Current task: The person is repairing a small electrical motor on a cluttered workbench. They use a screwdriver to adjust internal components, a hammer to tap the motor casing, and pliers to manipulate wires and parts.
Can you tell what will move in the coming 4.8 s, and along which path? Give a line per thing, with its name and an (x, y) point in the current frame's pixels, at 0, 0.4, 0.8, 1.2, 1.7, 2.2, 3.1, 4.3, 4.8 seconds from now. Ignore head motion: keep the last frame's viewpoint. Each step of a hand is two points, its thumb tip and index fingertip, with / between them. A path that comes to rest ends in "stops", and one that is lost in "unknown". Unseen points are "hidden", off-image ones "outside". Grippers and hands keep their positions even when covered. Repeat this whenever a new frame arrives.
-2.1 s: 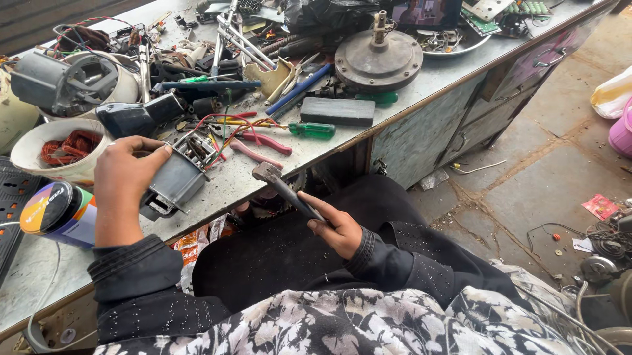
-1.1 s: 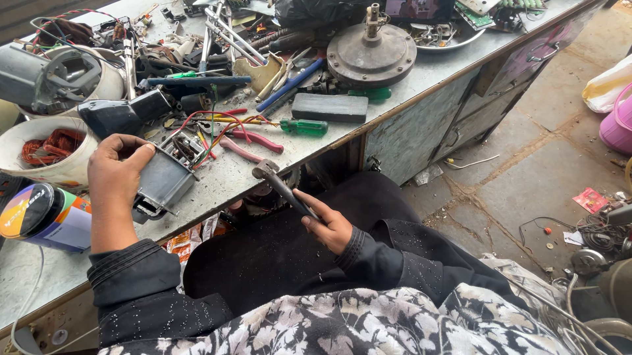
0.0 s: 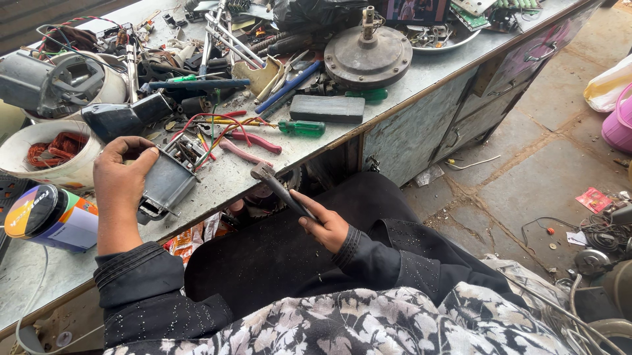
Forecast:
left hand: (154, 151)/(151, 147) (158, 153)/(157, 142) (163, 152)/(158, 143) (162, 152)/(158, 149) (161, 152)/(157, 149) (156, 148)/(153, 146) (172, 150)/(153, 144) stops
right hand: (301, 222)/(294, 189) (301, 221)/(294, 189) (300, 221)/(293, 189) (299, 221)/(292, 189) (294, 221)/(287, 189) stops

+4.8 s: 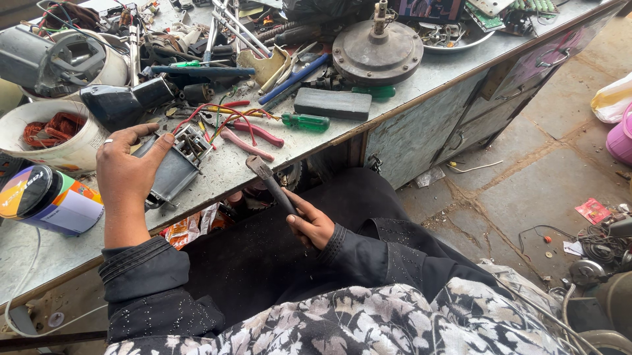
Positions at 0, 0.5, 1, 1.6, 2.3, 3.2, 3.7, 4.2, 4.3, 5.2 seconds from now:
hammer with black handle: (275, 189) (275, 189) (275, 189) (274, 189) (275, 189) (279, 185) (241, 219) (207, 221) (211, 185) (271, 163)
small grey electric motor with wires: (175, 168) (175, 168) (174, 167) (175, 168) (175, 169) (177, 160) (178, 156) (177, 155) (181, 156) (184, 156)
left hand: (174, 137)/(155, 131) (174, 138)/(156, 131) (175, 138)/(156, 131) (175, 138)/(155, 131) (174, 138)/(156, 132) (148, 127)/(136, 129) (141, 132)/(150, 140) (136, 144)/(150, 138) (140, 146)/(153, 140) (136, 139)/(148, 134)
right hand: (290, 218)/(285, 188) (289, 217)/(284, 189) (289, 218)/(284, 188) (288, 218)/(284, 189) (289, 218)/(284, 189) (293, 214)/(288, 187) (287, 231)/(254, 217) (251, 231)/(220, 224) (259, 208)/(229, 191) (284, 193)/(281, 159)

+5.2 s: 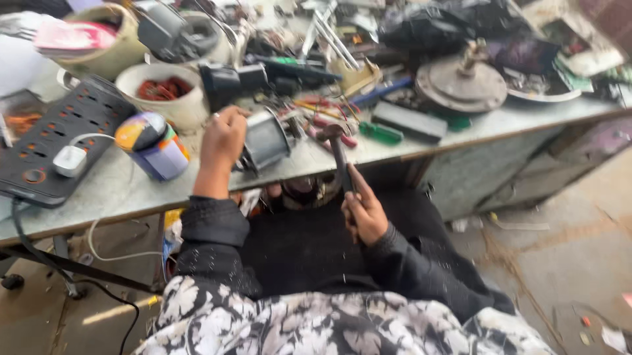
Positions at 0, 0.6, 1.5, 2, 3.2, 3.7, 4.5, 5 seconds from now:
hammer with black handle: (342, 165) (346, 179) stops
left hand: (234, 112)/(241, 110) (254, 116)/(247, 117) (264, 118)/(254, 113) (263, 122)/(254, 114) (262, 122)/(253, 113) (261, 122)/(252, 113) (260, 122)/(252, 114) (254, 112)/(249, 110)
right hand: (347, 195)/(351, 164) (349, 212)/(354, 177) stops

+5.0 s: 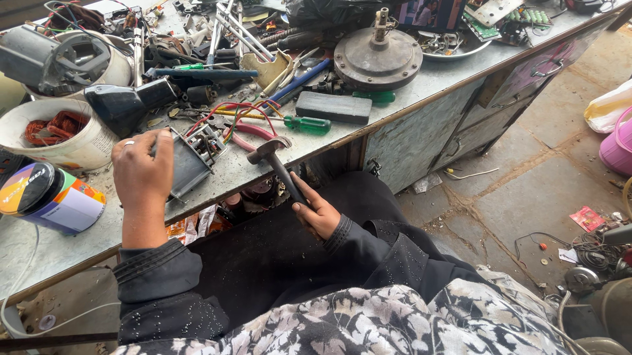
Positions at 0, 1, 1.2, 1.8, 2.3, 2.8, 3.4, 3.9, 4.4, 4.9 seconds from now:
hammer with black handle: (285, 177) (218, 154) (241, 159) (281, 175) (283, 179) (278, 174) (275, 169) (226, 147) (238, 149) (302, 168)
small grey electric motor with wires: (187, 162) (191, 152) (192, 155) (189, 154) (187, 146) (193, 146) (208, 147) (196, 146) (198, 143) (207, 146)
left hand: (167, 132)/(163, 132) (153, 139)/(160, 139) (153, 137)/(163, 135) (152, 129)/(152, 136) (151, 118)/(151, 123) (187, 143)/(178, 136) (180, 138)/(184, 128) (172, 148)/(174, 132) (174, 144)/(175, 126) (191, 147)/(183, 134)
right hand: (295, 207)/(293, 174) (241, 189)/(217, 151) (270, 204)/(259, 165) (295, 212)/(291, 176) (298, 216)/(294, 180) (292, 214)/(288, 176) (298, 208)/(286, 169) (250, 167)/(239, 134) (262, 188)/(248, 148) (312, 199)/(310, 165)

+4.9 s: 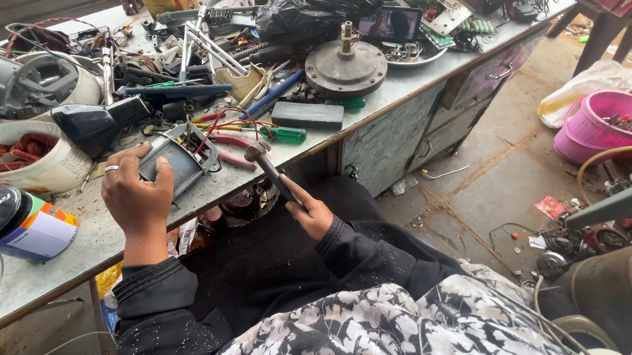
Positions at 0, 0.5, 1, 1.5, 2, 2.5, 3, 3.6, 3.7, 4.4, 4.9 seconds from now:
small grey electric motor with wires: (176, 163) (163, 166) (154, 162) (151, 158) (165, 173) (173, 168) (167, 158) (177, 166) (175, 163) stops
left hand: (159, 165)/(150, 153) (172, 170)/(132, 150) (159, 163)/(130, 145) (164, 161)/(126, 147) (196, 201)/(144, 181) (190, 180)/(147, 144) (187, 177)/(152, 145) (169, 148)/(151, 144) (164, 141)/(146, 138) (148, 131)/(141, 136) (149, 132)/(145, 135)

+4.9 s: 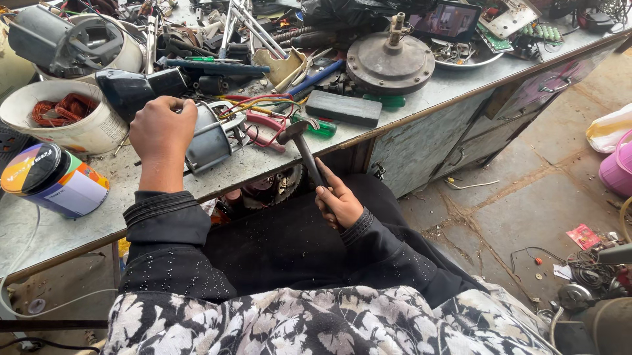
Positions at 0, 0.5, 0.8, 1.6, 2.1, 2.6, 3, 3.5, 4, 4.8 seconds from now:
hammer with black handle: (309, 161) (311, 161) (315, 160) (322, 157) (323, 156) (310, 165) (311, 164) (311, 163) (321, 158) (302, 114)
right hand: (318, 189)/(317, 160) (319, 189)/(318, 160) (322, 190)/(323, 158) (325, 186)/(329, 156) (326, 186)/(332, 155) (313, 200)/(318, 163) (313, 199)/(318, 163) (314, 196)/(318, 161) (323, 193)/(330, 158) (316, 177)/(314, 133)

